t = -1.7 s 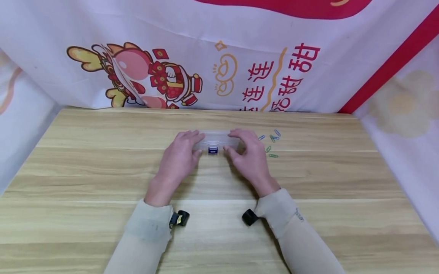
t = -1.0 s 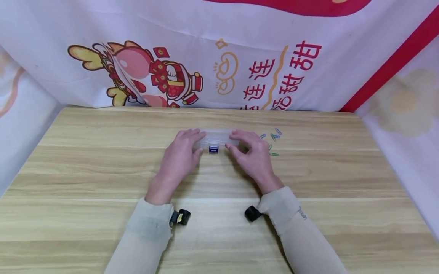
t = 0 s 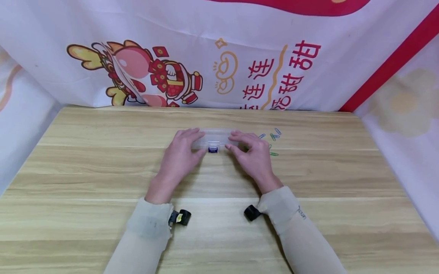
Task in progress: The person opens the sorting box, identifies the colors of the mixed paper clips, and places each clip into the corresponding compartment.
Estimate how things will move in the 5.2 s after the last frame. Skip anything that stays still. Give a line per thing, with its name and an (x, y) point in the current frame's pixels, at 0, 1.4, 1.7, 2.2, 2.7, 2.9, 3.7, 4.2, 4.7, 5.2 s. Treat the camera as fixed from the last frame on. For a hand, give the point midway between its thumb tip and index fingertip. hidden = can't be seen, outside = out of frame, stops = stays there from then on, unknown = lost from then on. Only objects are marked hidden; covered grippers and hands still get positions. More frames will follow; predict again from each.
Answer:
left hand: (202, 141) (196, 138) (195, 137) stops
right hand: (225, 141) (225, 144) (226, 143) (227, 144) (236, 127) (236, 126) (234, 125) (244, 131) (272, 140) (275, 145)

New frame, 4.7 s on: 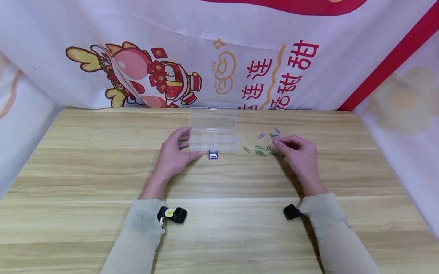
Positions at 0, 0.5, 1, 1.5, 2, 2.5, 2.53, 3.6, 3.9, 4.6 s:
right hand: (271, 140) (274, 144) (272, 151) stops

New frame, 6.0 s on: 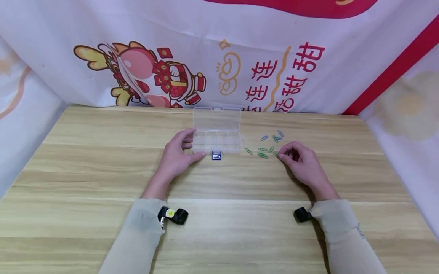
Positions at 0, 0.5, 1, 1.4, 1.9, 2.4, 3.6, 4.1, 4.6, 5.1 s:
green paper clip: (276, 153) (282, 145) (249, 145) (236, 144) (234, 148) stops
right hand: (277, 153) (281, 145) (250, 145) (238, 145) (237, 145) (237, 146) (248, 142) (273, 145) (266, 152) (266, 153)

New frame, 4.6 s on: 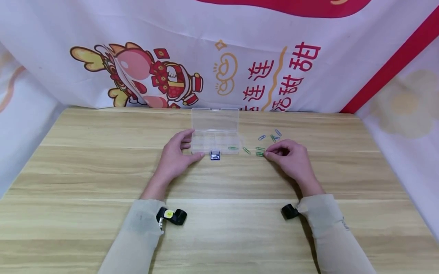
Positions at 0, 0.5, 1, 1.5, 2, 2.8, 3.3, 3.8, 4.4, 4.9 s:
green paper clip: (260, 153) (261, 153) (261, 153) (261, 152) (265, 148) (256, 147) (234, 146) stops
right hand: (263, 151) (263, 153) (264, 152) (264, 151) (267, 145) (256, 145) (236, 145) (235, 146) (249, 144) (273, 146)

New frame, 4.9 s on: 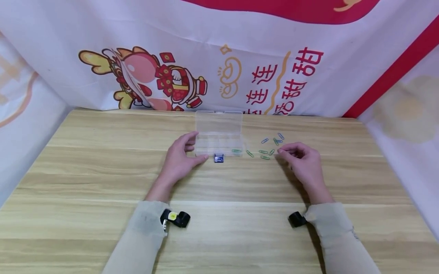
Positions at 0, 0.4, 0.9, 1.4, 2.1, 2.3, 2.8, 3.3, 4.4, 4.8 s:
green paper clip: (265, 158) (265, 158) (264, 158) (264, 157) (265, 156) (265, 156) (272, 149) (267, 147) (236, 150) (236, 151)
right hand: (276, 149) (271, 153) (267, 155) (267, 155) (267, 157) (267, 157) (272, 146) (267, 147) (239, 146) (244, 146)

